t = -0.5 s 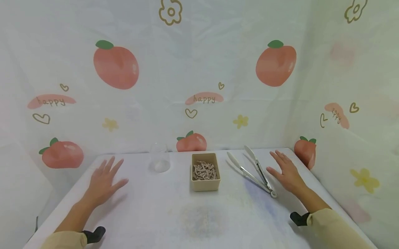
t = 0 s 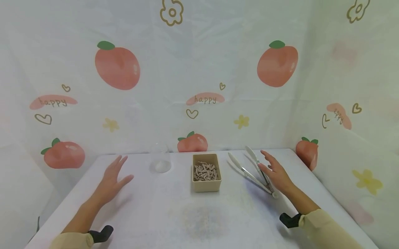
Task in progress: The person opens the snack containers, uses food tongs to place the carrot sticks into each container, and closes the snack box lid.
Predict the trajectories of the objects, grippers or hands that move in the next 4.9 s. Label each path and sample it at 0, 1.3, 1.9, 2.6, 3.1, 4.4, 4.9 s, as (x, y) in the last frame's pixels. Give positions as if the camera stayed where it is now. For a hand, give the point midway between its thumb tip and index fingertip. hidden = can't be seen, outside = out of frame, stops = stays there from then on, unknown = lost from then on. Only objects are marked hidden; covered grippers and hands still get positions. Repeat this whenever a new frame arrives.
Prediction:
clear plastic jar: (160, 159) (160, 159) (160, 159) (160, 159) (160, 159) (173, 168) (179, 170)
clear round plastic lid: (159, 147) (159, 147) (159, 147) (159, 147) (158, 147) (170, 155) (177, 157)
left hand: (126, 167) (147, 149) (153, 149) (155, 151) (154, 151) (169, 159) (174, 162)
right hand: (259, 158) (225, 157) (217, 166) stops

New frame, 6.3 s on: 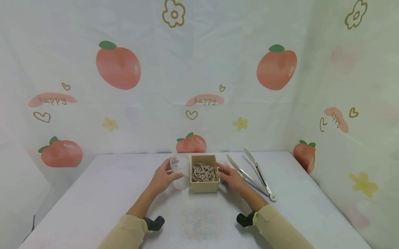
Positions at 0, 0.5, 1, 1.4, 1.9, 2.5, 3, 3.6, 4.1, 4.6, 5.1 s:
right hand: (215, 169) (214, 168) (209, 156) (196, 150) (179, 163) (176, 166) (176, 167) (177, 169) (179, 167) (180, 166) (176, 167)

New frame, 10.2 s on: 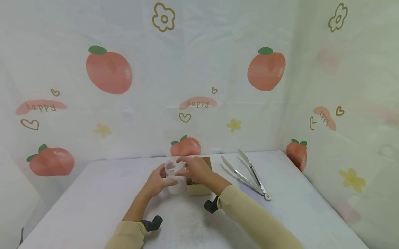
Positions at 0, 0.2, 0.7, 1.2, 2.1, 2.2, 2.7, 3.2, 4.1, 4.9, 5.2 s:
clear round plastic lid: (175, 166) (174, 166) (174, 166) (174, 166) (174, 165) (174, 165) (174, 166) (174, 166) (174, 164) (178, 163) (186, 161)
right hand: (174, 170) (174, 170) (175, 170) (177, 167) (173, 168) (173, 167) (177, 166) (175, 167) (165, 166) (172, 163) (179, 161)

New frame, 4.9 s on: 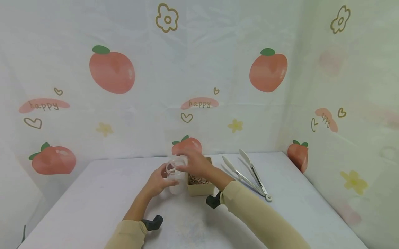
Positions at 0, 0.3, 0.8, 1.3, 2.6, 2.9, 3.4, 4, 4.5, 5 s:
clear round plastic lid: (180, 163) (188, 161) (197, 164) (202, 170) (208, 193) (206, 199) (204, 210) stops
right hand: (174, 163) (180, 161) (190, 166) (198, 171) (205, 196) (202, 203) (200, 212) (200, 216) stops

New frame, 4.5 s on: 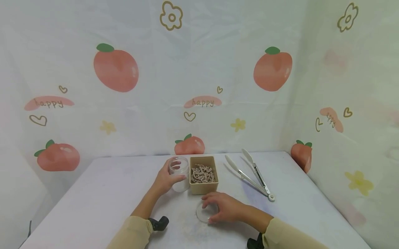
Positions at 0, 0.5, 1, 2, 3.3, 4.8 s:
right hand: (204, 218) (205, 216) (204, 214) (209, 210) (241, 176) (256, 182)

